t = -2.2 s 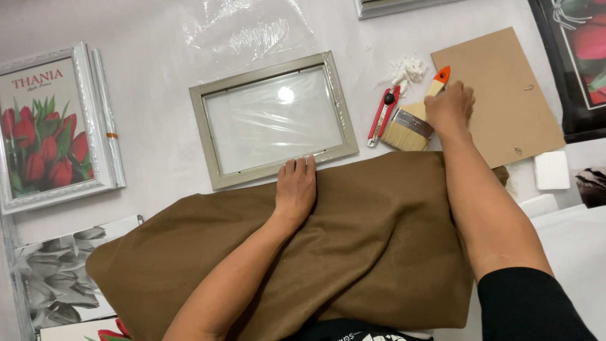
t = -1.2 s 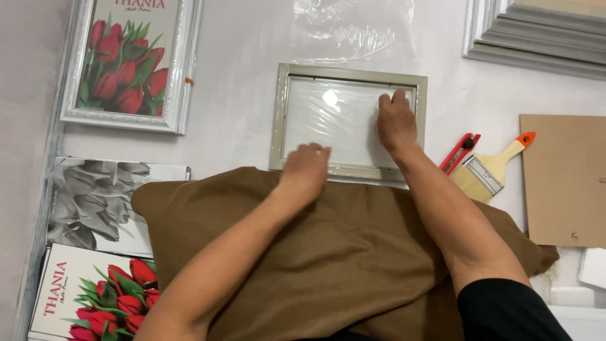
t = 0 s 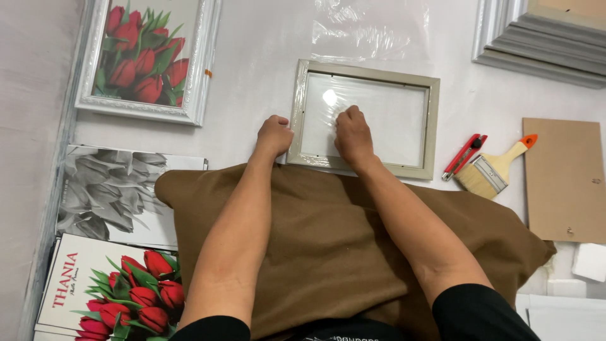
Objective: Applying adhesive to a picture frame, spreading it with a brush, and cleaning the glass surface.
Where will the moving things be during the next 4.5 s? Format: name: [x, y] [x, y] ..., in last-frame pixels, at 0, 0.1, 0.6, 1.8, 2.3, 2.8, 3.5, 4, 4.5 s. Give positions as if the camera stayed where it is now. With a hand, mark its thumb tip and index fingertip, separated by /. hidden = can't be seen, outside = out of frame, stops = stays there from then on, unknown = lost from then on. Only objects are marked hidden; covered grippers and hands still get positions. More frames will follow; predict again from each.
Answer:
crumpled white wiping rag: [341, 117] [358, 120] [357, 112] [397, 103] [323, 90] [358, 95] [316, 87] [402, 88] [399, 121]
large brown cloth: [341, 248] [341, 248] [339, 257] [341, 267] [335, 258] [337, 257] hidden hidden hidden
left hand: [290, 135]/[286, 127] [281, 132]/[271, 121] [198, 182]/[196, 184] [165, 184]/[164, 198] [133, 278]/[141, 289] [351, 337]/[347, 308] unknown
right hand: [341, 128]/[341, 125] [359, 131]/[360, 128] [353, 142]/[353, 122] [387, 134]/[393, 110] [330, 126]/[324, 99] [365, 128]/[356, 103] [329, 121]/[316, 95] [402, 123]/[400, 97] [395, 149]/[396, 130]

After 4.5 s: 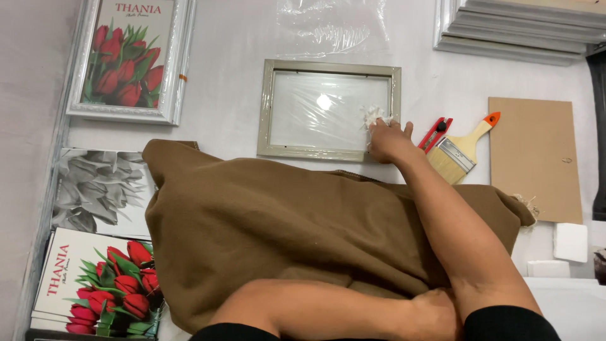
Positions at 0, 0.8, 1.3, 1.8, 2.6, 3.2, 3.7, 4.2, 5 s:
crumpled white wiping rag: [376, 118] [377, 94] [340, 99] [305, 107] [313, 115] [376, 115] [375, 148] [342, 151] [357, 150]
right hand: [373, 145]/[375, 127] [364, 125]/[377, 105] [333, 126]/[339, 111] [316, 117]/[312, 115] [317, 125]/[314, 121] [386, 119]/[380, 118] [383, 151]/[379, 150] [347, 145]/[345, 144] [366, 147]/[363, 144]

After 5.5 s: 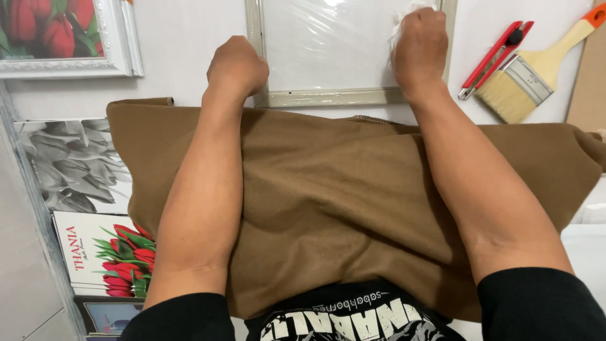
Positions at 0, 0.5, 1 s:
crumpled white wiping rag: [400, 33] [388, 8] [252, 31]
left hand: [253, 66]/[249, 68] [250, 77]/[253, 78] [254, 83]/[258, 81]
right hand: [417, 33]/[407, 24] [406, 10]/outside [266, 29]/[261, 25]

